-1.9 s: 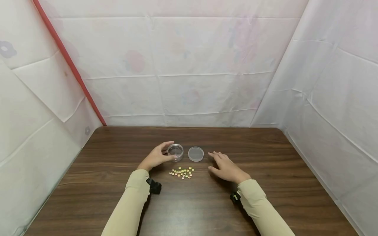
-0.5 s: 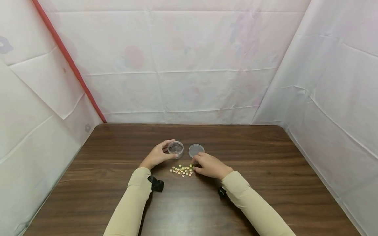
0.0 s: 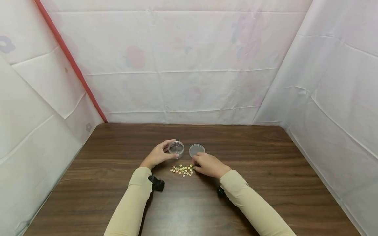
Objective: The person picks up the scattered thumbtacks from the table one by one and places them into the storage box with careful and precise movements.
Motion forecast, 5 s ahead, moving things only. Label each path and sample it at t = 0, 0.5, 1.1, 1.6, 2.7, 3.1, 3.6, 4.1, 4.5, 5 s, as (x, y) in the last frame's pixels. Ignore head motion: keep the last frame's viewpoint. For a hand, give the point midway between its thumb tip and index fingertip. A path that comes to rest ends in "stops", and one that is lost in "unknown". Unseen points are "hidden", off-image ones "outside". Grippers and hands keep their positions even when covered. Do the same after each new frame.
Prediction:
gold thumbtack: (194, 167) (193, 166) (190, 160) (185, 151) (177, 146) (177, 148) (178, 150) stops
right hand: (189, 167) (189, 167) (186, 160) (181, 152) (172, 147) (171, 147) (174, 147) (180, 154) (183, 161) (185, 165)

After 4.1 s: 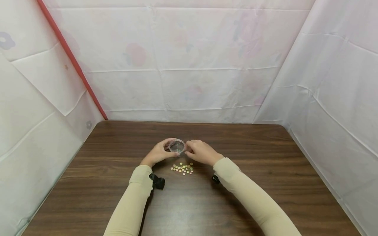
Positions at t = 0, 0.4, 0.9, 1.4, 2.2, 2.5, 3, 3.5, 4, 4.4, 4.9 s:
gold thumbtack: (191, 164) (191, 164) (191, 164) (191, 164) (190, 161) (188, 156) (184, 149) (179, 146) (177, 146) (176, 147) hidden
right hand: (180, 153) (183, 160) (185, 164) (186, 164) (185, 161) (183, 156) (179, 150) (173, 147) stops

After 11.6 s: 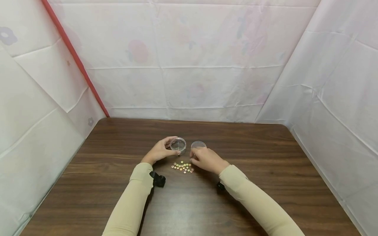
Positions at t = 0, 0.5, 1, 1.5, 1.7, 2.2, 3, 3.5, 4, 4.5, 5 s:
gold thumbtack: (193, 169) (193, 169) (193, 169) (193, 169) (193, 169) (193, 167) (191, 157) (187, 149) (184, 146) (181, 144) hidden
right hand: (186, 159) (188, 165) (187, 171) (187, 171) (188, 171) (188, 167) (187, 155) (181, 149) (178, 146) stops

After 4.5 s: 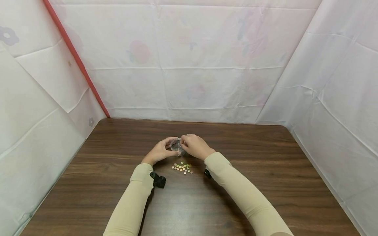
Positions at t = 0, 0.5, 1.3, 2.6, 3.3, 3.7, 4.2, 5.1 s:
gold thumbtack: (190, 165) (190, 165) (190, 165) (190, 165) (190, 165) (190, 165) (190, 163) (187, 151)
right hand: (176, 145) (176, 144) (182, 150) (185, 165) (186, 166) (186, 166) (185, 164) (182, 151)

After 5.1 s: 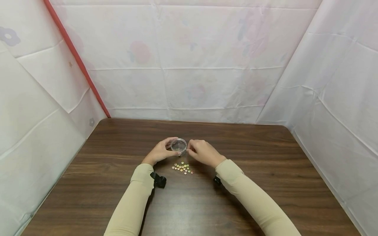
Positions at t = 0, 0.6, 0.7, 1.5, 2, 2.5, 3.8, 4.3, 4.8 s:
gold thumbtack: (187, 151) (184, 146) (183, 145) (181, 145) hidden hidden hidden hidden hidden
right hand: (182, 151) (179, 146) (179, 145) (176, 146) (178, 147) (183, 154) (187, 173) stops

